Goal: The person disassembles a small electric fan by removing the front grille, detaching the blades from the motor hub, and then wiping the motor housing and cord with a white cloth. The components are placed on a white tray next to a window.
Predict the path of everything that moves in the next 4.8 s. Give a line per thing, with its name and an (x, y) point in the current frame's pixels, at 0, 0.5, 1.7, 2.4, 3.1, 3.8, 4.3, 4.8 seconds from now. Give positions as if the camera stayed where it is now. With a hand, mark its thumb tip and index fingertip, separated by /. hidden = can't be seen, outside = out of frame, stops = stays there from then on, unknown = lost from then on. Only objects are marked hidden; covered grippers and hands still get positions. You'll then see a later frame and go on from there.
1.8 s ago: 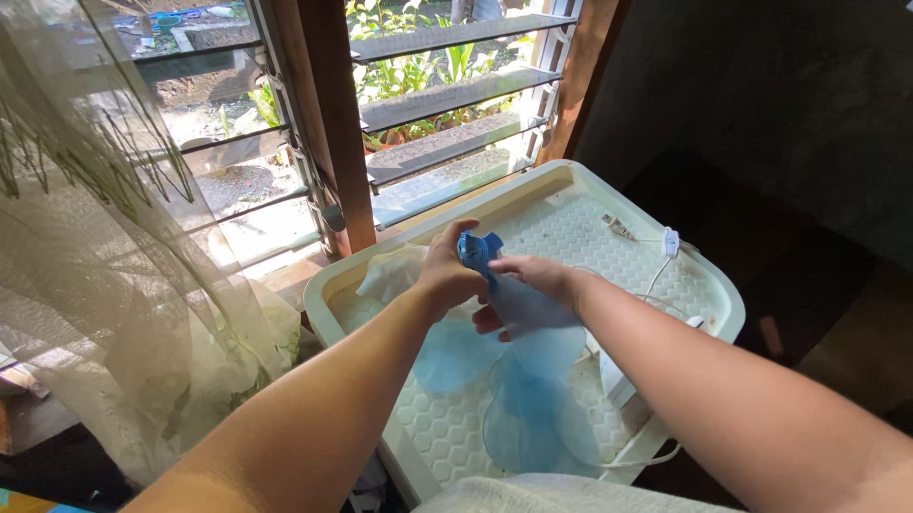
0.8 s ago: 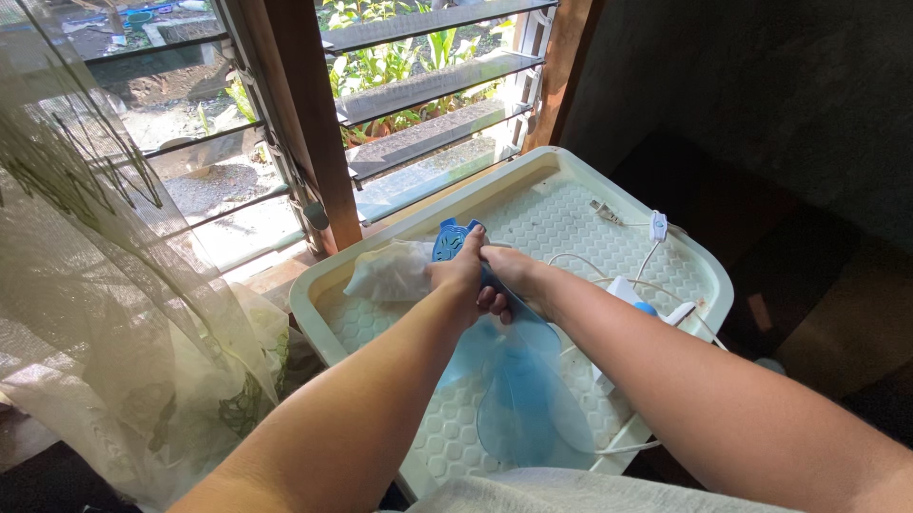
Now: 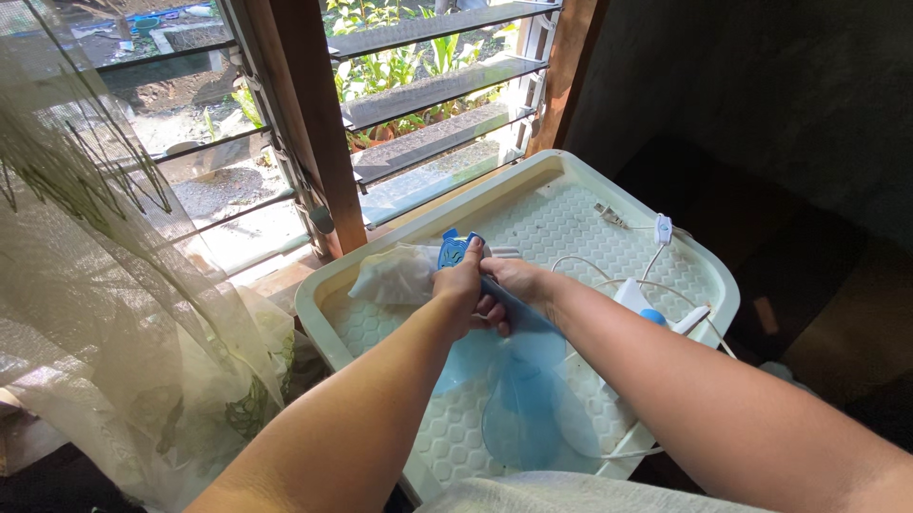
white and blue clip fan with cord: (549, 279) (556, 285) (557, 288) (545, 290) (551, 212) (519, 220) (512, 247) (530, 282)
translucent blue fan blade: (531, 328) (531, 339) (527, 340) (532, 372) (519, 393) (419, 363) (451, 350) (451, 350)
translucent blue fan blade: (461, 365) (461, 365) (461, 365) (461, 365) (448, 364) (376, 336) (400, 361) (400, 361)
translucent blue fan blade: (526, 418) (526, 418) (526, 418) (526, 418) (555, 439) (481, 431) stops
white wiping cloth: (392, 276) (392, 276) (392, 276) (392, 276) (392, 276) (392, 276) (389, 269) (482, 237)
left hand: (475, 238)/(456, 277) (481, 242)/(455, 280) (465, 226)/(459, 259) (459, 272)/(450, 271) (573, 397)/(556, 326) (479, 350)/(476, 316) (403, 273)/(401, 251) (466, 177)/(461, 180)
right hand: (471, 257)/(475, 299) (487, 255)/(485, 301) (503, 279)/(482, 294) (558, 323)/(558, 293) (549, 242)/(564, 210) (506, 245)/(523, 226) (506, 261)/(523, 249) (498, 221)/(484, 220)

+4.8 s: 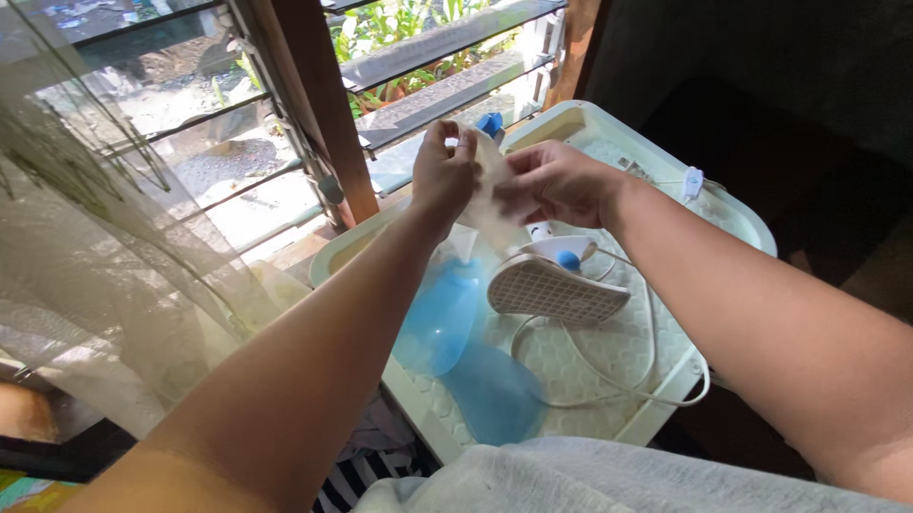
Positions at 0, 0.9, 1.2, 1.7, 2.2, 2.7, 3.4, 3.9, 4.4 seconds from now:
white and blue clip fan with cord: (542, 239) (535, 200) (525, 198) (506, 186) (508, 205) (539, 170) (518, 197) (491, 198) (499, 205)
white wiping cloth: (489, 192) (622, 205) (700, 61) (627, 150) (588, 192) (549, 234) (517, 241) (515, 243) (517, 262)
left hand: (473, 130)/(468, 135) (568, 244)/(535, 211) (545, 246)/(523, 225) (510, 260)/(496, 244) (508, 240)/(498, 221) (521, 203)/(512, 188) (497, 190)/(509, 168) (506, 228)/(494, 233) (479, 199)/(481, 213)
right hand: (507, 176)/(492, 176) (631, 217)/(644, 197) (715, 81)/(734, 53) (649, 148)/(638, 153) (519, 224)/(522, 233) (529, 206)/(519, 212) (512, 213)/(504, 221) (493, 213)/(488, 228) (512, 247)/(513, 266)

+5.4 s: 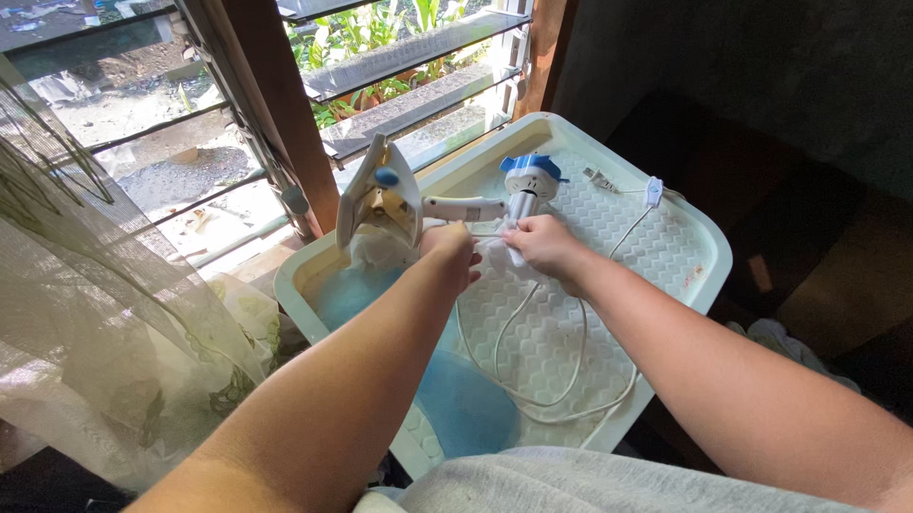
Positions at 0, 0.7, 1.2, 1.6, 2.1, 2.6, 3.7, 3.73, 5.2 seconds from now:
white wiping cloth: (505, 256) (516, 280) (534, 253) (540, 248) (559, 262) (570, 260) (557, 265) (559, 267) (560, 273)
left hand: (461, 223)/(466, 234) (451, 221)/(469, 234) (507, 207)/(522, 213) (492, 190)/(518, 200) (501, 190)/(515, 198) (549, 212)/(537, 220) (536, 207)/(534, 214) (538, 208)/(534, 215) (489, 192)/(497, 205)
right hand: (504, 235)/(498, 249) (513, 262)/(511, 278) (522, 221)/(518, 244) (545, 222)/(534, 237) (564, 234)/(545, 244) (574, 229)/(558, 251) (569, 236)/(548, 252) (567, 237)/(546, 251) (566, 245)/(550, 265)

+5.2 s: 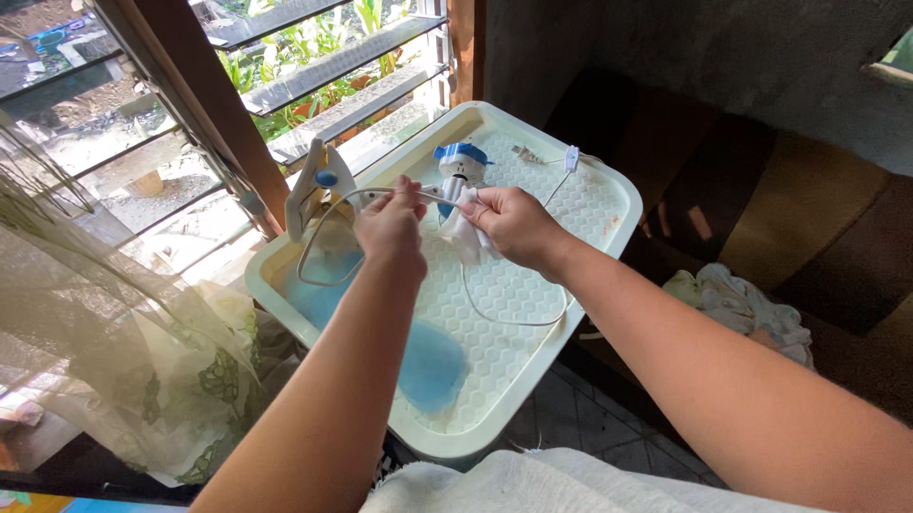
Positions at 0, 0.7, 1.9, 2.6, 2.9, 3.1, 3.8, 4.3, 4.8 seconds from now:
white and blue clip fan with cord: (374, 197) (374, 197) (374, 197) (374, 197) (374, 197) (374, 197) (391, 185) (390, 189) (398, 204)
white wiping cloth: (465, 231) (465, 216) (410, 132) (474, 210) (513, 206) (505, 207) (541, 199) (610, 178) (545, 182)
left hand: (404, 171)/(415, 182) (369, 193)/(386, 205) (396, 180)/(410, 197) (469, 231)/(469, 223) (508, 242)/(497, 247) (491, 228)/(482, 232) (413, 202)/(415, 176) (408, 198)/(410, 175) (538, 216)/(541, 231)
right hand: (464, 206)/(458, 226) (471, 219)/(471, 222) (430, 169)/(431, 162) (497, 205)/(470, 207) (524, 200)/(506, 196) (519, 201)/(502, 202) (567, 194)/(555, 201) (624, 190)/(611, 185) (564, 181)/(548, 186)

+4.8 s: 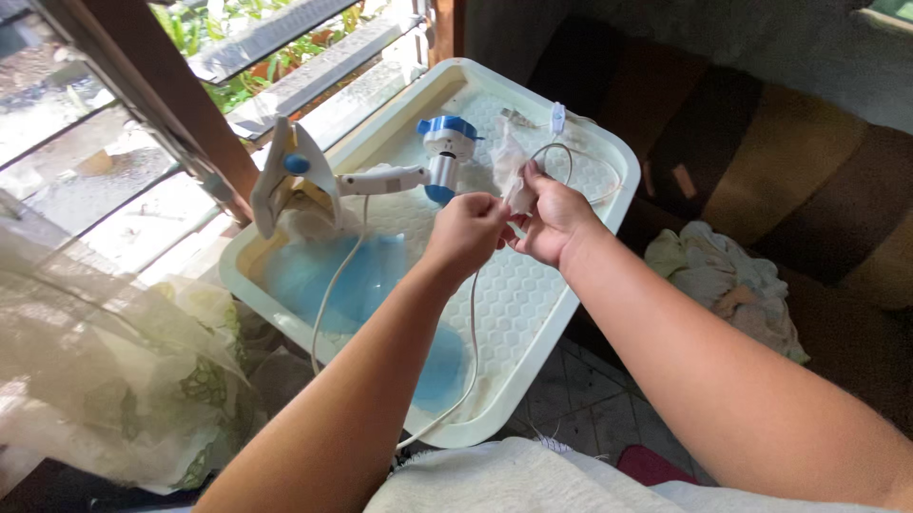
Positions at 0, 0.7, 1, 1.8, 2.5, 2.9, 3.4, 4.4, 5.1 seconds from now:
white wiping cloth: (509, 164) (481, 176) (518, 158) (537, 143) (535, 151) (509, 160) (530, 147) (519, 152) (467, 170)
left hand: (506, 204)/(510, 219) (477, 227)/(474, 242) (486, 227)/(474, 245) (483, 238)/(480, 263) (421, 214)/(428, 234) (478, 206)/(467, 220) (384, 226)/(386, 241) (438, 197)/(438, 231) (433, 185)/(443, 193)
right hand: (530, 161)/(514, 167) (476, 184)/(466, 187) (498, 161)/(485, 169) (523, 144)/(518, 158) (536, 145)/(529, 150) (491, 171)/(484, 174) (532, 141)/(519, 151) (510, 145)/(499, 147) (489, 170)/(486, 166)

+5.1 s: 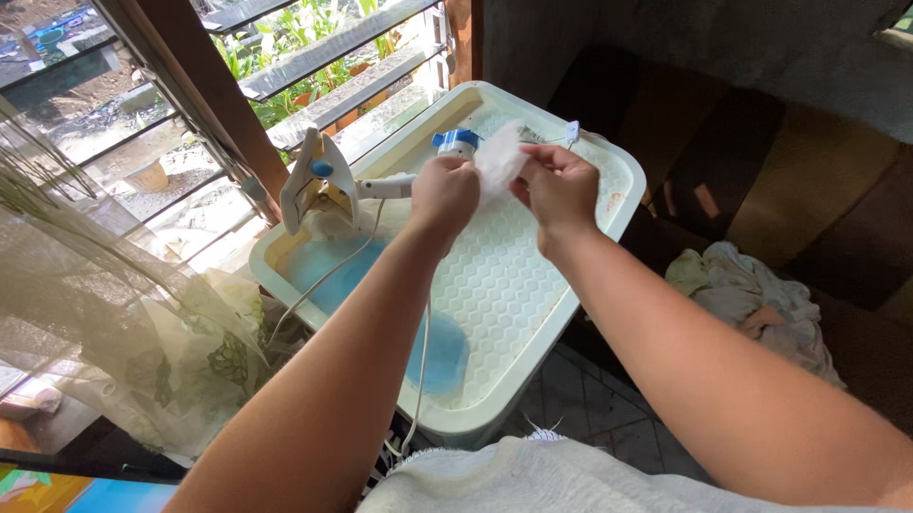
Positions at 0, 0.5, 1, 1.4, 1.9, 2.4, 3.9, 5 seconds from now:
white wiping cloth: (499, 157) (496, 160) (553, 121) (526, 140) (496, 156) (536, 116) (483, 202) (509, 142)
left hand: (469, 170)/(477, 179) (505, 196)/(489, 194) (455, 208)/(454, 208) (477, 204)/(471, 206) (487, 188)/(479, 200) (478, 193)/(469, 197) (508, 121)/(486, 113) (497, 148)/(506, 165)
right hand: (518, 157)/(516, 154) (512, 172)/(505, 165) (549, 141)/(546, 137) (531, 150)/(528, 144) (514, 157)/(512, 146) (547, 129)/(544, 120) (484, 170)/(481, 175) (515, 122)/(512, 151)

